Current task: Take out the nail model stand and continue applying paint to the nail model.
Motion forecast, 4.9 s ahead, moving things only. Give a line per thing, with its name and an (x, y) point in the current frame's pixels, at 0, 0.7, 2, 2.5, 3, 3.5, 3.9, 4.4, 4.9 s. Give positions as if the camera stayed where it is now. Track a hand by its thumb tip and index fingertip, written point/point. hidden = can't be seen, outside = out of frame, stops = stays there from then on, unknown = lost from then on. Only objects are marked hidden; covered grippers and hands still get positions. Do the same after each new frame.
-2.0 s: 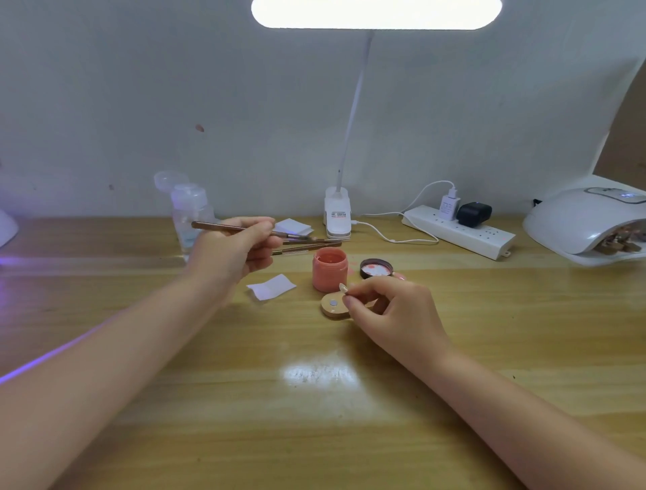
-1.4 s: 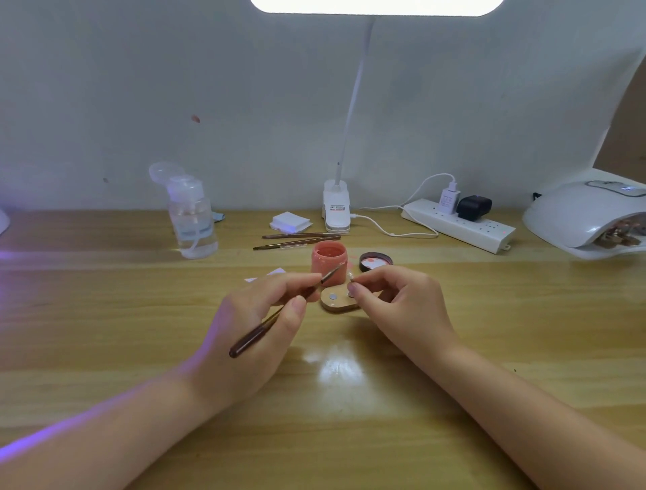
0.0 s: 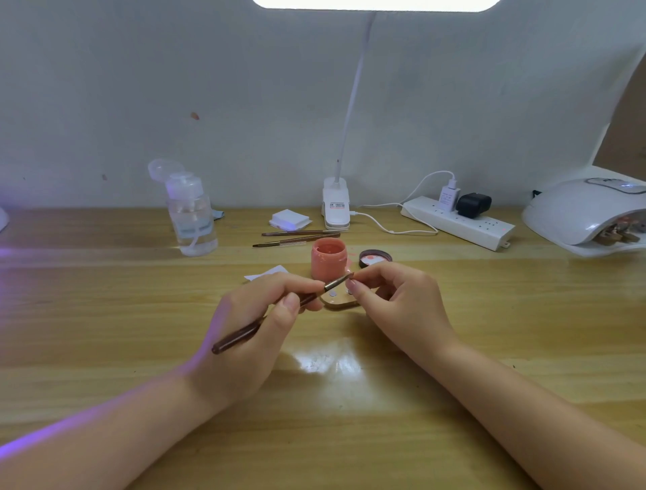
brown nail art brush: (283, 312) (285, 323) (283, 319) (277, 311) (270, 302) (278, 305) (284, 306) (286, 305) (282, 309)
left hand: (294, 294)/(326, 286) (301, 308)/(329, 293) (300, 307)/(327, 293) (289, 295)/(321, 290) (286, 286)/(315, 272) (292, 289)/(322, 275) (298, 295)/(326, 278) (301, 293)/(330, 281) (295, 296)/(325, 289)

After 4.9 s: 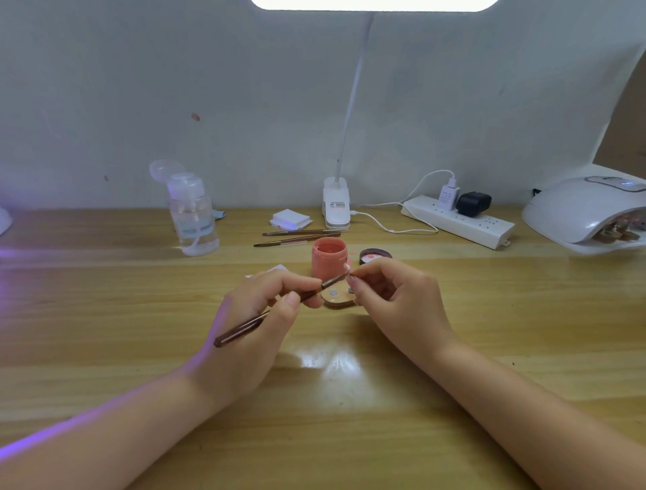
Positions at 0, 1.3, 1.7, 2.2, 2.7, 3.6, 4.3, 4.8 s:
brown nail art brush: (283, 307) (305, 206) (267, 225) (258, 233) (260, 266) (283, 310) (287, 305) (277, 311)
left hand: (296, 295)/(325, 288) (317, 218)/(314, 229) (280, 227)/(284, 230) (273, 230)/(275, 234) (283, 254)/(294, 251) (310, 298)/(323, 293) (310, 295)/(327, 284) (305, 298)/(320, 298)

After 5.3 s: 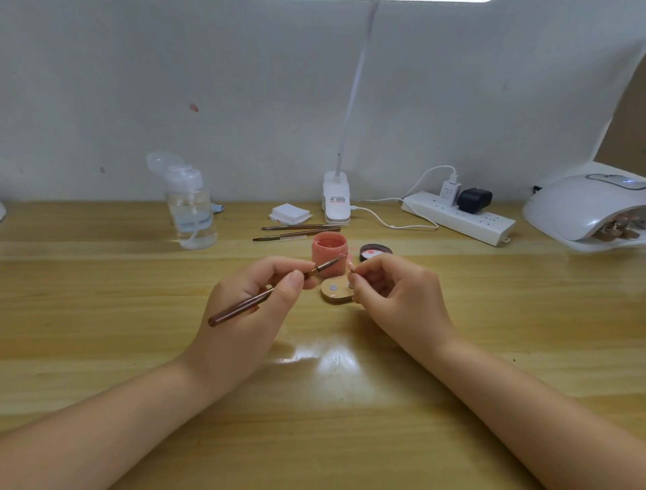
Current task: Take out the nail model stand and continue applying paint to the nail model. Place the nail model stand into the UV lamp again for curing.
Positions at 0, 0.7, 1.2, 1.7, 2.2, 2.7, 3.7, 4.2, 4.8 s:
brown nail art brush: (276, 290) (297, 253) (295, 261) (287, 268) (274, 268) (270, 268) (395, 242) (503, 249) (486, 248)
nail tip on small metal holder: (350, 269) (354, 266) (346, 276) (344, 282) (344, 285) (334, 286) (507, 233) (546, 242) (560, 237)
wooden stand with pink nail tips: (352, 288) (352, 288) (358, 287) (365, 286) (365, 286) (372, 298) (559, 265) (578, 270) (593, 264)
left hand: (304, 277)/(318, 272) (316, 239)/(327, 236) (310, 246)/(324, 242) (297, 257)/(314, 253) (285, 257)/(301, 253) (281, 257)/(297, 254) (404, 235)/(421, 232) (516, 237)/(525, 239) (497, 236)/(508, 236)
right hand: (354, 277)/(353, 275) (352, 274)/(353, 276) (347, 282)/(350, 287) (342, 284)/(342, 285) (422, 286)/(438, 296) (415, 294)/(418, 286) (575, 286)/(588, 284) (584, 287)/(616, 294) (639, 289)/(632, 285)

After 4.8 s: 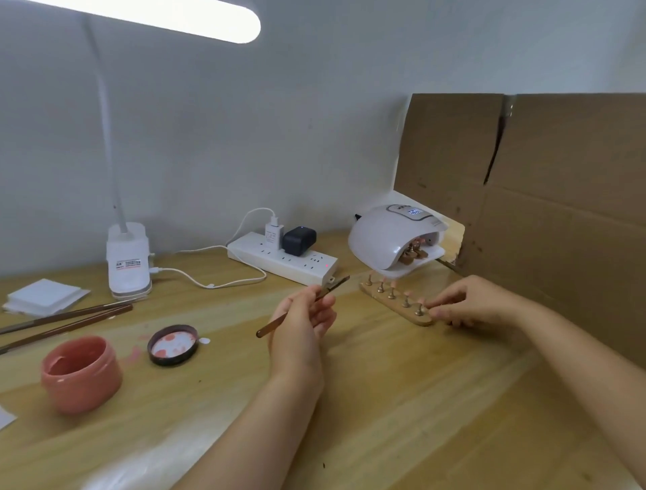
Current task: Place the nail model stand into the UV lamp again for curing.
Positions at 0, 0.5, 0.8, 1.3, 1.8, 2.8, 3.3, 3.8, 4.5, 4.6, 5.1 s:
wooden nail tip stand: (418, 253) (418, 253) (421, 251) (450, 266) (441, 257) (446, 252) (449, 251) stops
wooden nail tip stand: (407, 258) (407, 258) (407, 258) (407, 258) (407, 258) (407, 258) (407, 258) (407, 258) (417, 262) (427, 267) (449, 273)
right hand: (428, 317)/(425, 310) (417, 253)/(427, 257) (422, 258)/(429, 271) (447, 273)/(456, 288) (434, 278)/(431, 285) (435, 266)/(433, 268) unknown

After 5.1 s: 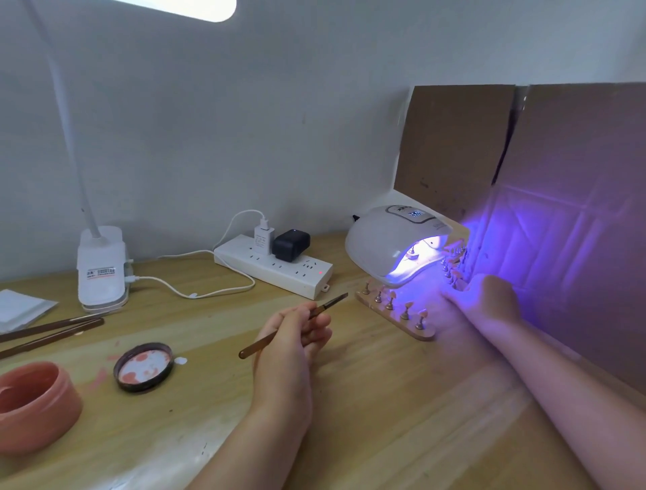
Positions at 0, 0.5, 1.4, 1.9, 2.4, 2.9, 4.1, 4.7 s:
brown nail art brush: (294, 324) (293, 325) (290, 322) (290, 322) (293, 323) (293, 325) (257, 290) hidden
nail tip on small metal holder: (366, 287) (366, 287) (366, 287) (423, 263) hidden hidden hidden hidden
wooden stand with pink nail tips: (395, 314) (395, 314) (396, 315) (447, 285) (420, 267) (413, 261) stops
wooden nail tip stand: (453, 280) (446, 272) (461, 264) (461, 264) (461, 264) (461, 264) (461, 264) hidden
left hand: (304, 309)/(317, 306) (305, 308)/(317, 306) (303, 306)/(313, 306) (304, 305)/(312, 304) (305, 306)/(315, 308) (305, 309)/(315, 306) (277, 273)/(276, 274) unknown
right hand: (441, 287)/(468, 302) (436, 294)/(424, 288) (418, 343)/(423, 330) (460, 298)/(479, 299) (420, 272)/(447, 288) (430, 237)/(442, 250) (321, 280)/(272, 252) unknown

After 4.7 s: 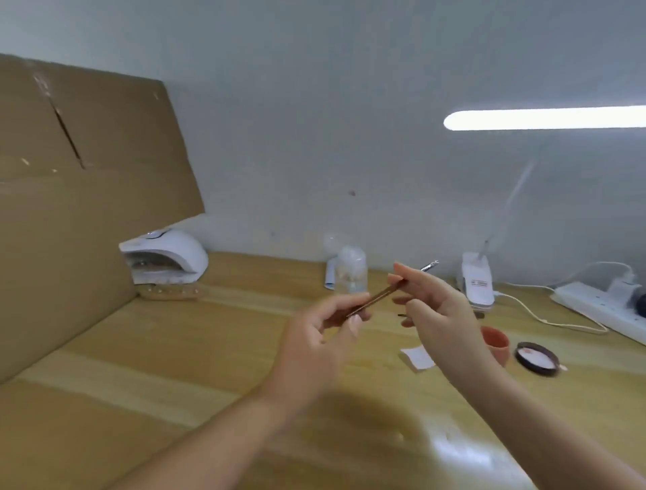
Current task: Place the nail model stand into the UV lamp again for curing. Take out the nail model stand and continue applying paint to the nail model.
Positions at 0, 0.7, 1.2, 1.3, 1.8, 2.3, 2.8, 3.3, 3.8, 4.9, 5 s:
brown nail art brush: (389, 290) (314, 322) (311, 325) (312, 325) (451, 300) (563, 328) (483, 343) (443, 299) (480, 290) (428, 291) (419, 288)
wooden stand with clear nail tips: (172, 294) (172, 294) (176, 296) (187, 296) (352, 313) (485, 416) (487, 414) (487, 414) (486, 411) (489, 409) (496, 404)
left hand: (357, 318)/(375, 297) (139, 294)/(172, 257) (161, 303)/(187, 283) (173, 305)/(193, 285) (335, 326)/(354, 299) (470, 416)/(487, 369) (506, 368)/(487, 338) (451, 296)/(457, 303) (475, 285)/(468, 292) (421, 283)/(436, 294) (417, 283)/(439, 292)
right hand: (408, 305)/(391, 263) (316, 353)/(315, 298) (318, 351)/(310, 303) (318, 351)/(309, 303) (462, 314)/(444, 279) (582, 360)/(557, 305) (521, 383)/(485, 323) (541, 394)/(542, 380) (529, 436)/(516, 391) (536, 424)/(537, 406) (542, 417)/(545, 401)

